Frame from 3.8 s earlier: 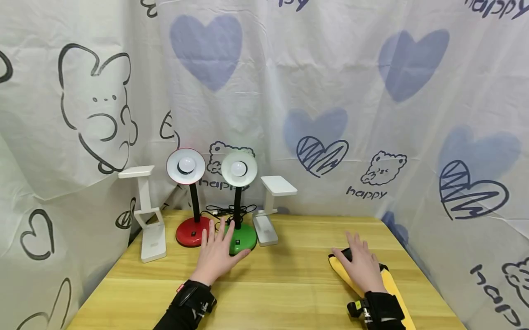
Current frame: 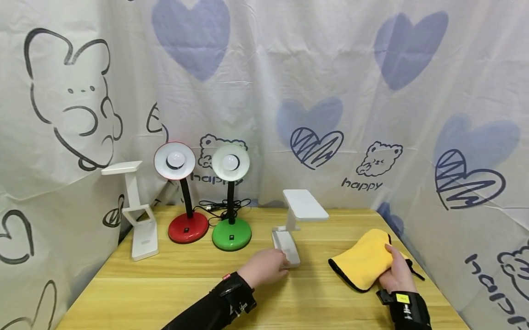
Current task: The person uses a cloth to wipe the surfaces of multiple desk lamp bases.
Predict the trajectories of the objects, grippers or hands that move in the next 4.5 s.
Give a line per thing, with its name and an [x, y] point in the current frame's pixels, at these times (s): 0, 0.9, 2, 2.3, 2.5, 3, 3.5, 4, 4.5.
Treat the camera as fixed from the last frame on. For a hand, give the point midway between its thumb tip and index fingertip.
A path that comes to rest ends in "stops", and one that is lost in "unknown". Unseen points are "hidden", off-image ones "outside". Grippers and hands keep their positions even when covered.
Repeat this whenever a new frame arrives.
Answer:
yellow cloth with black trim: [365, 260] [350, 256] [291, 254] [286, 253] [286, 251] [286, 247] [286, 249] [287, 260] [285, 253]
left hand: [287, 273] [282, 230] [287, 239] [286, 239] [286, 235] [286, 222] stops
right hand: [383, 243] [357, 239] [286, 279] [281, 277] [281, 276] [281, 276] [282, 276] [286, 289] [278, 286]

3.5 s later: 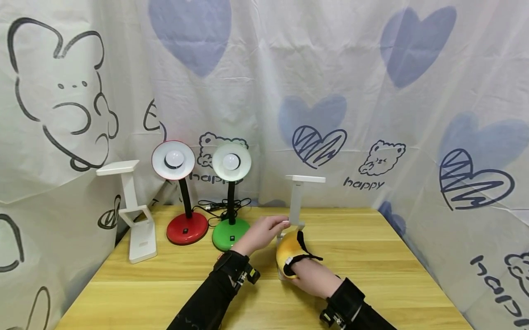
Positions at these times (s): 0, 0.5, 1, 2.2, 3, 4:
yellow cloth with black trim: [290, 251] [292, 264] [289, 256] [285, 246] [288, 263] [285, 247]
right hand: [285, 278] [290, 292] [282, 289] [284, 269] [292, 293] [282, 265]

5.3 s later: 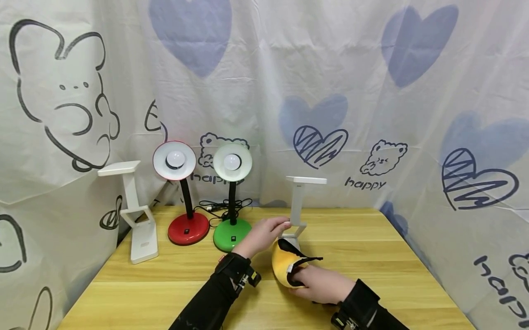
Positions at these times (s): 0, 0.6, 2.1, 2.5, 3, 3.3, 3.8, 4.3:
yellow cloth with black trim: [287, 262] [286, 249] [286, 267] [283, 260] [285, 244] [285, 244] [283, 255] [282, 266]
right hand: [290, 293] [283, 269] [290, 296] [280, 284] [279, 260] [279, 259] [280, 273] [282, 281]

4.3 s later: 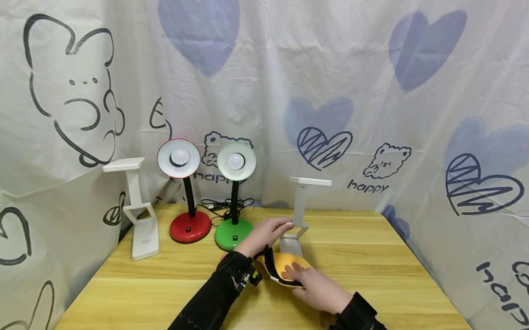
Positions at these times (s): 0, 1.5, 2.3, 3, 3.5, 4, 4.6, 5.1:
yellow cloth with black trim: [284, 267] [281, 259] [278, 259] [278, 259] [300, 266] [351, 249] [316, 243] [277, 213]
right hand: [284, 281] [289, 270] [285, 266] [288, 263] [314, 263] [361, 238] [316, 218] [289, 219]

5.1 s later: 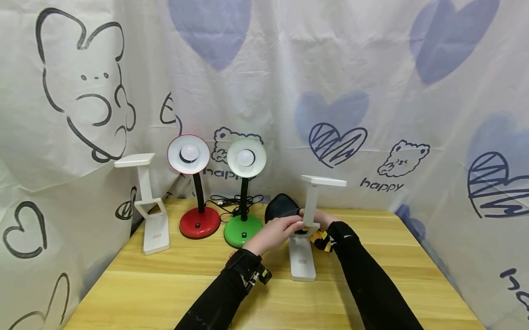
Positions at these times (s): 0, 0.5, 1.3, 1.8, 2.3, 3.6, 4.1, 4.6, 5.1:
yellow cloth with black trim: [287, 211] [287, 212] [322, 235] [287, 212] [322, 235] [326, 239] [325, 247] [325, 255] [325, 264]
right hand: [299, 218] [297, 218] [306, 208] [295, 218] [305, 211] [310, 212] unknown

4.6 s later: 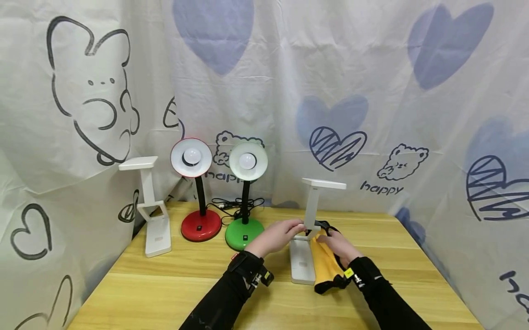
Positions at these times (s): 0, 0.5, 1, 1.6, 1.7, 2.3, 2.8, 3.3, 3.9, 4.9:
yellow cloth with black trim: [326, 258] [326, 266] [332, 296] [325, 267] [323, 261] [329, 289] [330, 290] [323, 261] [328, 287] [322, 259]

